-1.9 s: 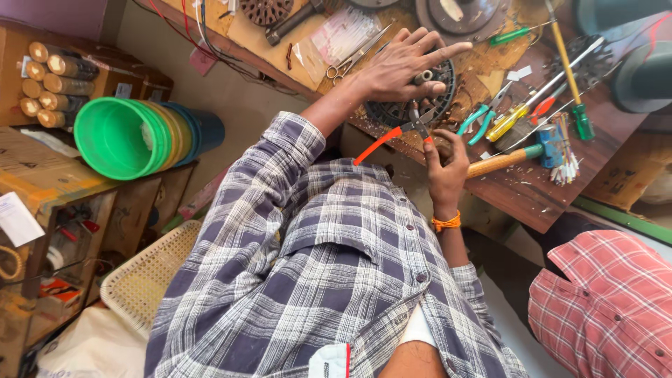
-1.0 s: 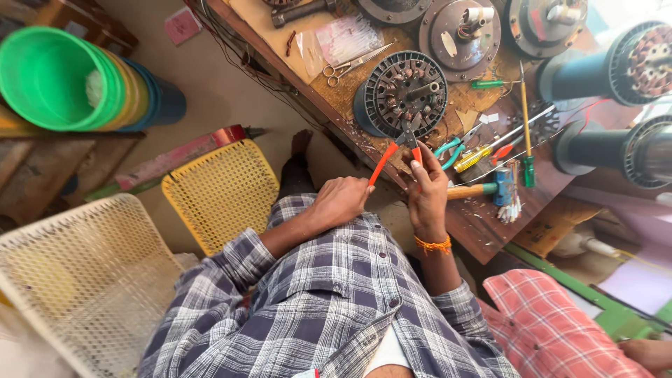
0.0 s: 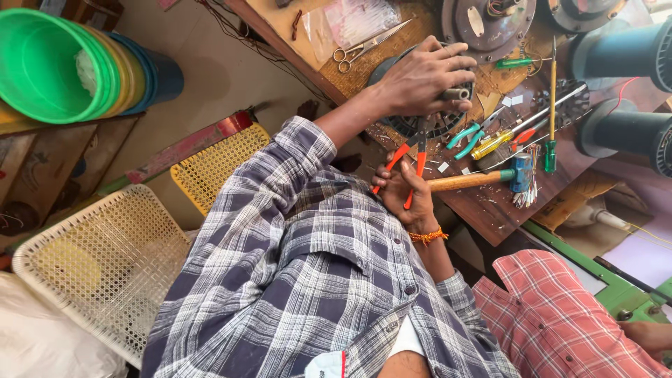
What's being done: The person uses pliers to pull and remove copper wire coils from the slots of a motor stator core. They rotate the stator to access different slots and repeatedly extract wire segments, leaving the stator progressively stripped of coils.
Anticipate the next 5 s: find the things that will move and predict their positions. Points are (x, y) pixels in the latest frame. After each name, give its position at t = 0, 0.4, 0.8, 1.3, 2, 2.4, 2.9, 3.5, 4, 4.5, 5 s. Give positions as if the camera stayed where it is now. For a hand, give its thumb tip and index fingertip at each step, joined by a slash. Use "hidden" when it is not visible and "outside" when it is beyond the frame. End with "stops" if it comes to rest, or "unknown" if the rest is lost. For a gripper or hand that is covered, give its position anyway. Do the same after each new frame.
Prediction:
orange-handled cutting pliers: (415, 147) (406, 151) (411, 147) (429, 173) (454, 169) (458, 173) (478, 179) (444, 150) (477, 169) (442, 147) (406, 135)
left hand: (468, 113)/(466, 77) (458, 113)/(465, 81) (452, 109)/(457, 81) (441, 108)/(475, 68) (426, 129)/(433, 117) (425, 119)/(426, 115) (424, 110)/(421, 105) (432, 114)/(427, 108) (442, 170)/(438, 162) (416, 149)/(406, 172) (391, 134)/(386, 109)
right hand: (407, 163)/(392, 159) (385, 167)/(382, 160) (404, 160)/(412, 149) (430, 182)/(442, 167) (461, 180)/(461, 167) (461, 185)/(462, 172) (486, 196)/(492, 177) (464, 161)/(468, 146) (483, 180)/(476, 164) (448, 164)/(450, 145) (422, 157)/(418, 143)

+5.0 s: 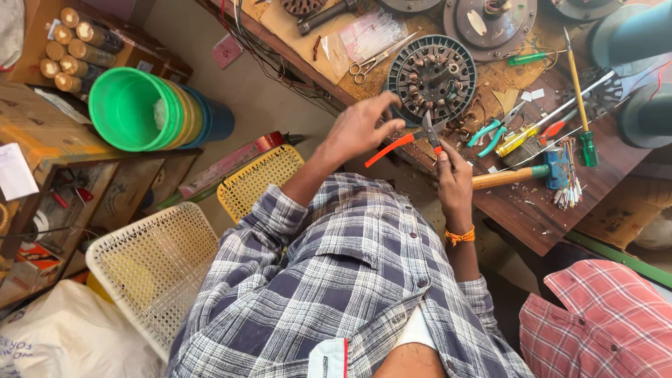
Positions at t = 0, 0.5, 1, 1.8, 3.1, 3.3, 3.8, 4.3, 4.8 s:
orange-handled cutting pliers: (423, 134) (427, 129) (426, 135) (425, 128) (431, 132) (430, 137) (426, 142) (435, 155) (452, 161)
left hand: (402, 127)/(396, 105) (453, 104)/(464, 68) (461, 101)/(465, 82) (452, 93)/(460, 58) (407, 166)/(393, 167) (431, 121)/(426, 85) (475, 94)/(467, 81) (466, 97)/(469, 76) (432, 110)/(435, 99)
right hand: (442, 153)/(437, 142) (452, 148)/(437, 137) (437, 159)/(447, 144) (448, 148)/(435, 132) (432, 141)/(405, 146) (424, 150)/(405, 153) (413, 160)/(407, 167) (425, 167)/(432, 155) (437, 169)/(426, 165)

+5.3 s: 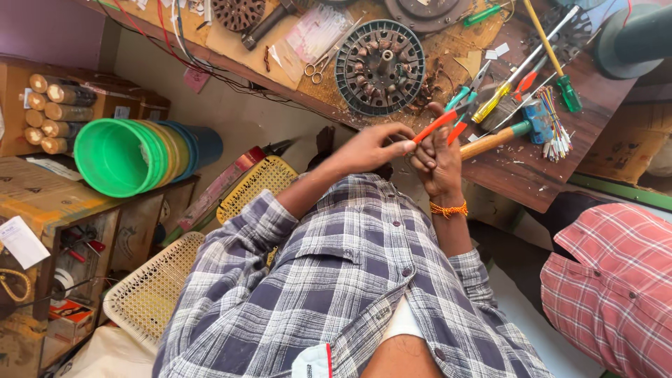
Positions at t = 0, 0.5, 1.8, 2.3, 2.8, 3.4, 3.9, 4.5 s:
orange-handled cutting pliers: (458, 113) (435, 108) (392, 130) (390, 132) (386, 133) (406, 141) (455, 156) (455, 150)
left hand: (411, 145)/(414, 136) (392, 118)/(390, 150) (388, 101)/(387, 91) (378, 109)/(379, 100) (378, 110)/(380, 100) (361, 99)/(358, 94) unknown
right hand: (447, 128)/(432, 112) (444, 127)/(432, 117) (398, 145)/(381, 139) (401, 135)/(373, 138) (401, 136)/(371, 140) (412, 149)/(394, 143) (456, 158)/(447, 148) (463, 158)/(441, 153)

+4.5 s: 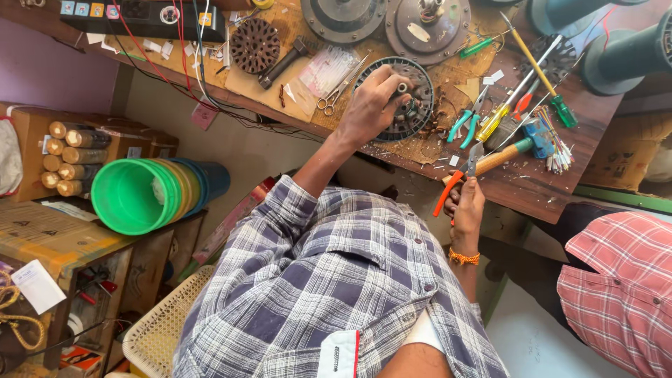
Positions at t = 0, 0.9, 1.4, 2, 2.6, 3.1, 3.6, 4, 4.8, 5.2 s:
orange-handled cutting pliers: (465, 171) (463, 178) (454, 170) (452, 169) (468, 161) (463, 146) (469, 140) (460, 131) (435, 129) (422, 149)
left hand: (410, 97)/(410, 83) (395, 127)/(390, 112) (400, 136)/(403, 126) (400, 116)/(404, 113) (402, 117)/(407, 113) (404, 122)/(413, 115) (417, 134)/(421, 123) (436, 138)/(441, 155) (417, 131)/(411, 143) (382, 125)/(379, 118)
right hand: (474, 178)/(452, 175) (455, 184)/(451, 180) (446, 179)/(443, 176) (446, 174)/(442, 174) (468, 164)/(454, 162) (460, 149)/(450, 150) (479, 144)/(455, 144) (468, 137)/(455, 133) (431, 146)/(421, 124) (421, 160)/(410, 148)

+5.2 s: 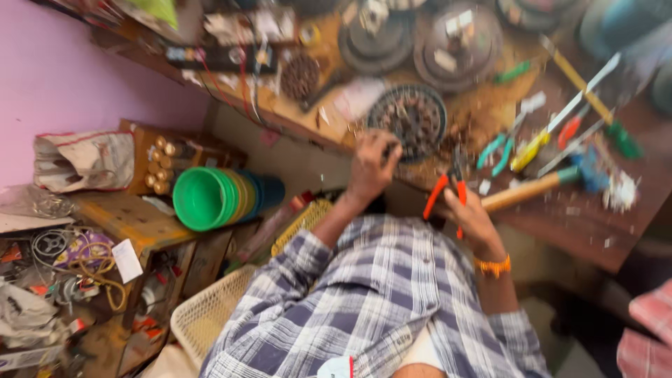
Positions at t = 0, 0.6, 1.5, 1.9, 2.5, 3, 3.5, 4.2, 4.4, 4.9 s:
orange-handled cutting pliers: (453, 178) (417, 192) (412, 184) (412, 186) (411, 184) (411, 186) (453, 194) (467, 178) (471, 166) (467, 178)
left hand: (399, 150)/(396, 142) (413, 162)/(419, 145) (410, 159)/(410, 152) (406, 158)/(407, 151) (406, 164)/(407, 157) (403, 169)/(405, 161) (371, 149)/(369, 137) (440, 191)/(446, 215) (428, 174)/(424, 200) (404, 143)/(403, 123)
right hand: (449, 191)/(440, 177) (419, 206)/(401, 197) (412, 195)/(395, 188) (414, 197)/(391, 190) (414, 193)/(391, 189) (414, 192)/(392, 194) (455, 198)/(433, 199) (468, 184)/(467, 172) (473, 182)/(477, 165) (469, 202)/(480, 185)

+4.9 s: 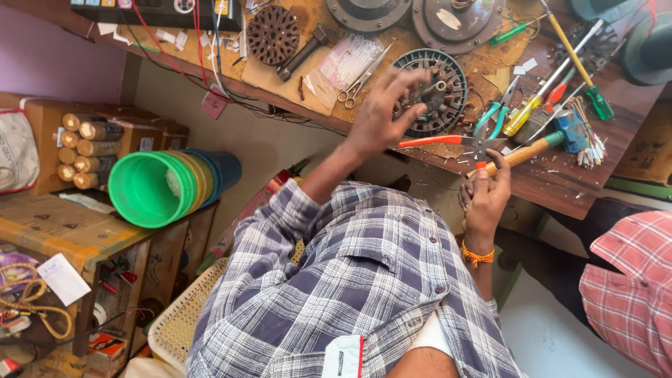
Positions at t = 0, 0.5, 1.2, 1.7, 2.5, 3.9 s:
orange-handled cutting pliers: (475, 144) (425, 151) (425, 138) (429, 139) (430, 132) (436, 150)
left hand: (422, 112)/(420, 89) (438, 94)/(432, 77) (423, 43)/(424, 44) (438, 62)/(429, 59) (379, 71)/(380, 68) (431, 153)/(429, 146)
right hand: (479, 169)/(487, 150) (442, 170)/(440, 151) (443, 152)/(438, 132) (443, 150)/(444, 133) (456, 147)/(442, 132) (428, 162)/(409, 164)

